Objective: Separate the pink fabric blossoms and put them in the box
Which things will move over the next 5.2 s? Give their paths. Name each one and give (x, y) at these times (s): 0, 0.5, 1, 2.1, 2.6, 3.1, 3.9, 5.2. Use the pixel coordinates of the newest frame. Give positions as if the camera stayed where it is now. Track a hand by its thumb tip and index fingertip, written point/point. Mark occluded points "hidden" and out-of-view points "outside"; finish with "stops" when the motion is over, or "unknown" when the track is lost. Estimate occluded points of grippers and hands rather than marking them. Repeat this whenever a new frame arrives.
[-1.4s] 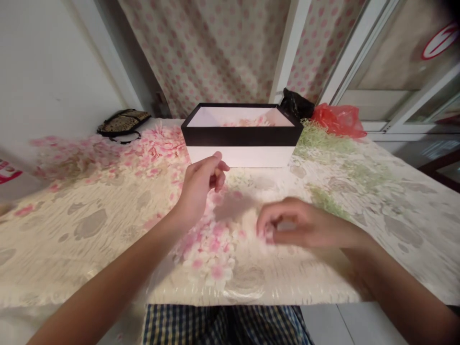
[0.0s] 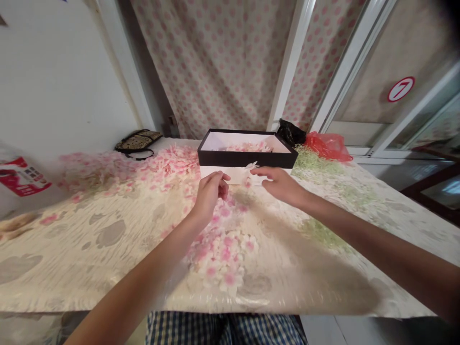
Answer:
pale pink blossom sprig: (250, 175) (248, 146) hidden hidden hidden hidden hidden hidden
small pile of pink fabric blossoms: (221, 251) (216, 246) (217, 247) (217, 241) (219, 244) (219, 244) (221, 243) (222, 226)
left hand: (224, 175)/(227, 182) (232, 217)/(240, 207) (217, 232)/(222, 211) (218, 233)/(225, 203) (244, 200)/(247, 194) (263, 186)/(264, 193) (201, 245)/(215, 228) (242, 246)/(241, 257)
right hand: (263, 181)/(246, 173) (257, 148)/(247, 144) (264, 188)/(249, 186) (255, 200)/(248, 190) (263, 188)/(257, 192) (287, 193)/(265, 190) (268, 220)/(264, 226) (268, 206)/(263, 207)

